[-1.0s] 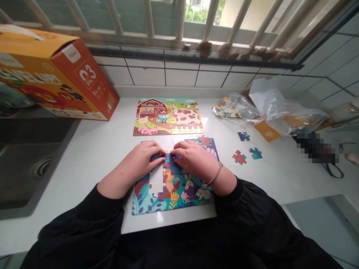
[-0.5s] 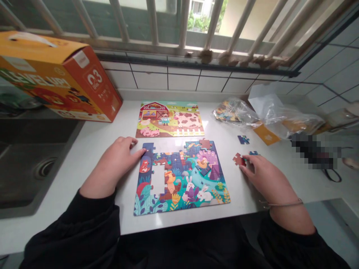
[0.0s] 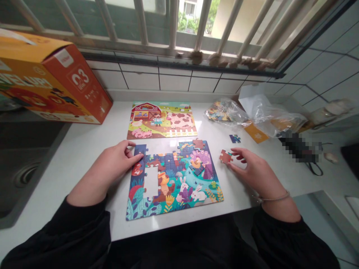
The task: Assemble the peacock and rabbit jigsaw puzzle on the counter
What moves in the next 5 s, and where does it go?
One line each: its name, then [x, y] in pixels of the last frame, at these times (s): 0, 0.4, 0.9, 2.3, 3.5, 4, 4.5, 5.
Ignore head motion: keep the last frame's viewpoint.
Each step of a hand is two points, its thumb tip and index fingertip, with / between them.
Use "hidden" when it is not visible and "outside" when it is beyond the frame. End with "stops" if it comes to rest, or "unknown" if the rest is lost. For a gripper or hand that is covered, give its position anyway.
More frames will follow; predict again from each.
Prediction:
reddish-brown bear-face puzzle piece: [226, 157] [191, 156] [155, 178] [162, 180] [157, 176] [155, 174] stops
left hand: [143, 155]/[135, 148] [145, 156]/[138, 150] [144, 156]/[139, 150] [145, 157]/[142, 153] [144, 158]/[141, 153] [145, 158]/[142, 153] [149, 171]/[150, 161] [151, 170]/[149, 161]
right hand: [229, 161]/[231, 151] [199, 161]/[193, 149] [158, 183]/[159, 172] [164, 183]/[159, 175] [161, 181]/[159, 184] [158, 187]/[156, 182] [158, 183]/[157, 181] [162, 181]/[163, 182]

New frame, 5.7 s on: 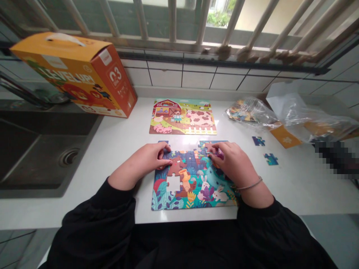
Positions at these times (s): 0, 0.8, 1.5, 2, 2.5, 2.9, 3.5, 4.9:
brown bear-body puzzle piece: [216, 150] [173, 182] stops
yellow and blue puzzle piece: [217, 163] [217, 163] [217, 163] [218, 163] [209, 165] [195, 153] [185, 150] [184, 149]
left hand: [171, 162]/[170, 155] [170, 163]/[170, 154] [169, 173]/[171, 154] [172, 173]/[172, 152] [176, 175]/[175, 154] [176, 176]/[175, 154] [178, 147]/[181, 143] [174, 142]/[173, 144]
right hand: [214, 154]/[213, 152] [175, 193]/[176, 192] [175, 193]/[173, 188] [218, 171]/[220, 158] [213, 174]/[211, 164] [199, 159]/[196, 149] [192, 146]/[186, 145] [226, 131]/[221, 130]

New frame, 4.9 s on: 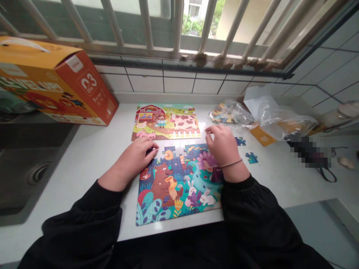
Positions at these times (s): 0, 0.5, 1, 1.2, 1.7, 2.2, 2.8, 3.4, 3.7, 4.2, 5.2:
dark blue puzzle piece: [240, 141] [234, 140] [204, 143] [186, 151] [173, 157] [158, 153] stops
teal and blue puzzle piece: [252, 158] [252, 158] [252, 158] [252, 158] [252, 158] [252, 158] [252, 158] [252, 158] [251, 157] [252, 155] [179, 150]
left hand: [157, 150]/[157, 151] [151, 147]/[151, 147] [153, 146]/[153, 147] [157, 148]/[158, 149] [173, 171]/[176, 149] [162, 162]/[160, 146] [163, 158]/[165, 150] [161, 158]/[162, 154] [160, 155]/[161, 153] stops
right hand: [208, 135]/[204, 134] [232, 143]/[237, 133] [206, 139]/[210, 139] [189, 151]/[189, 140] [178, 158]/[180, 156] [182, 153]/[183, 152] [185, 152]/[185, 151] [211, 145]/[210, 145] [247, 158]/[254, 155] [248, 157]/[251, 154] [181, 148]/[184, 147]

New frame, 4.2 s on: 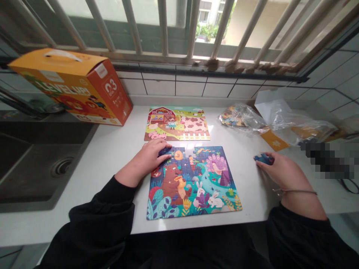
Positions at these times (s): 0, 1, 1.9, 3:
teal and blue puzzle piece: [263, 159] [190, 150] stops
left hand: [170, 156]/[171, 148] [170, 156]/[172, 151] [170, 156]/[172, 151] [150, 137]/[154, 136]
right hand: [258, 161]/[262, 158] [191, 148]/[193, 148] [193, 150]/[192, 147] [224, 130]/[222, 130]

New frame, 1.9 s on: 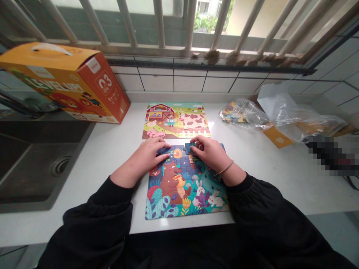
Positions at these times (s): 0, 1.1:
left hand: [169, 154]/[171, 149] [147, 136]/[152, 134]
right hand: [193, 148]/[191, 144] [225, 126]/[222, 126]

